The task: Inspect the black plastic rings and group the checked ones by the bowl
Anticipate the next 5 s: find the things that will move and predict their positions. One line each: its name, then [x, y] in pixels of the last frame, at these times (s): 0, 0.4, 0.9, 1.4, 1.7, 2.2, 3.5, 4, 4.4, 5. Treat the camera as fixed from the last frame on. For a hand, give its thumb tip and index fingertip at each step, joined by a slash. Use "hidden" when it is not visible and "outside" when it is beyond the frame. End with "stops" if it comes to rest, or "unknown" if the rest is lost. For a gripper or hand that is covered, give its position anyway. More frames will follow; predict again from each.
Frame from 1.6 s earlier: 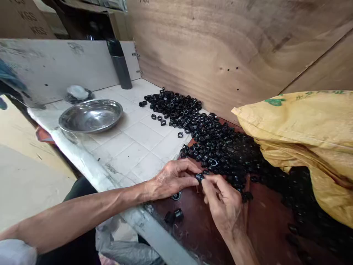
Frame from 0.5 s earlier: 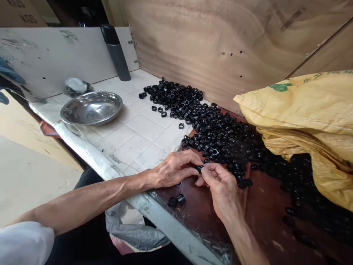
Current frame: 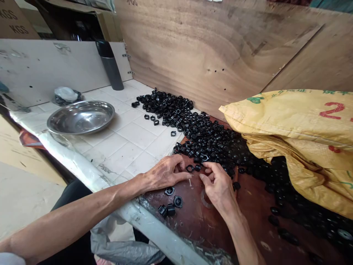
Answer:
black plastic ring: [203, 170] [199, 169] [193, 169] [192, 170] [192, 170] [192, 172] [192, 170] stops
left hand: [191, 174]/[184, 171] [189, 172]/[194, 166] [193, 174]/[195, 165] [193, 175]/[195, 167] [193, 174]/[195, 167] [194, 179]/[195, 169] [192, 173]/[193, 168] [192, 173]/[193, 168] [192, 172]/[192, 167] [195, 174]/[194, 171]
right hand: [204, 173]/[203, 166] [199, 171]/[198, 168] [196, 172]/[195, 167] [195, 171]/[194, 170] [197, 174]/[192, 170] [197, 171]/[197, 163] [200, 172]/[195, 183] [195, 173]/[192, 178] [196, 173]/[194, 168] [194, 173]/[193, 170]

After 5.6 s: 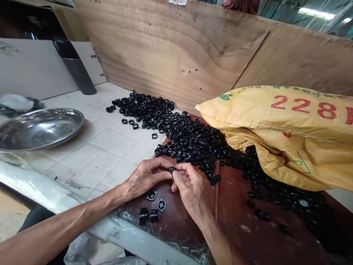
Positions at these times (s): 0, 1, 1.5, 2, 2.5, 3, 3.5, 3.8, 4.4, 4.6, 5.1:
black plastic ring: [172, 170] [162, 208] stops
black plastic ring: hidden [164, 161] [166, 168] [170, 170] [172, 170] [170, 173] [167, 170] [169, 173] [155, 203] stops
left hand: [173, 174]/[174, 172] [165, 166]/[166, 156] [166, 170]/[170, 165] [169, 176]/[172, 163] [169, 176]/[174, 168] [171, 178]/[175, 170] [169, 173]/[173, 167] [168, 177]/[173, 171] [167, 172]/[169, 160] [165, 173]/[170, 165] [164, 174]/[172, 165]
right hand: [175, 171]/[175, 172] [198, 168]/[205, 160] [178, 172]/[179, 170] [175, 173]/[176, 168] [174, 171]/[176, 164] [177, 172]/[179, 186] [171, 177]/[176, 187] [173, 176]/[173, 174] [192, 178]/[196, 174] [184, 172]/[190, 171] [182, 172]/[183, 170]

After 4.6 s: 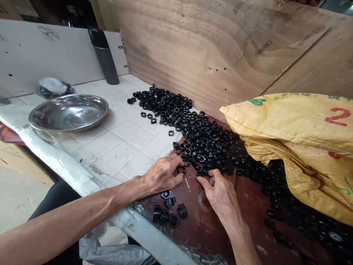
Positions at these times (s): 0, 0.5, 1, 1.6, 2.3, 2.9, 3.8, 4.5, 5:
black plastic ring: [181, 170] [182, 170] [189, 172] stops
left hand: [180, 173]/[186, 166] [179, 174]/[189, 166] [188, 179]/[188, 167] [190, 180]/[191, 169] [190, 180]/[191, 170] [191, 175]/[190, 169] stops
right hand: [199, 176]/[205, 176] [198, 175]/[198, 173] [191, 177]/[195, 172] [195, 178]/[193, 173] [193, 175]/[191, 176] [194, 177]/[194, 172] [199, 175]/[190, 179] [194, 176]/[192, 178] [194, 177]/[191, 177]

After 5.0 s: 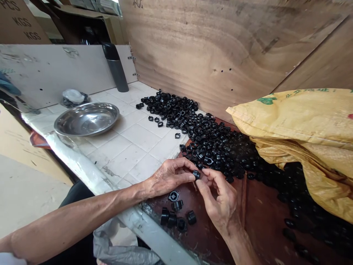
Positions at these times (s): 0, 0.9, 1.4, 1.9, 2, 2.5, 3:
black plastic ring: [196, 174] [177, 183] [175, 196] stops
black plastic ring: hidden hidden [216, 179] [205, 176] [204, 176] [198, 174] [200, 173]
left hand: [198, 177]/[198, 173] [191, 196]/[184, 194] [192, 173]/[198, 168] [191, 172]/[192, 176] [191, 173]/[191, 176] [200, 180]/[200, 171] [200, 178]/[202, 168]
right hand: [201, 180]/[198, 180] [200, 181]/[205, 193] [213, 179]/[213, 177] [201, 177]/[205, 173] [200, 177]/[204, 173] [200, 177]/[200, 172] [203, 178]/[205, 176]

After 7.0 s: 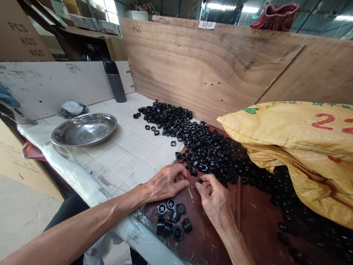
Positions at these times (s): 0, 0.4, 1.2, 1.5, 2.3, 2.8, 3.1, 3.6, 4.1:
black plastic ring: hidden [187, 177] [188, 177] [193, 179] [193, 180] [194, 178] [193, 181] stops
left hand: [188, 183]/[188, 180] [184, 171]/[184, 174] [193, 184]/[192, 175] [194, 182]/[196, 175] [192, 181]/[193, 173] [193, 183]/[194, 174] [194, 186]/[194, 177] stops
right hand: [197, 183]/[199, 182] [197, 183]/[195, 179] [202, 180]/[203, 177] [196, 182]/[197, 177] [196, 186]/[196, 182] [197, 182]/[198, 182] [198, 182]/[199, 173] [196, 184]/[194, 185] [197, 185]/[194, 184]

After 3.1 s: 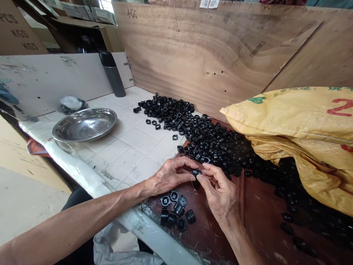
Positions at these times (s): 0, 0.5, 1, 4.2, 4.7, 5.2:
right hand: [201, 174]/[202, 165] [199, 177]/[197, 177] [201, 177]/[197, 176] unknown

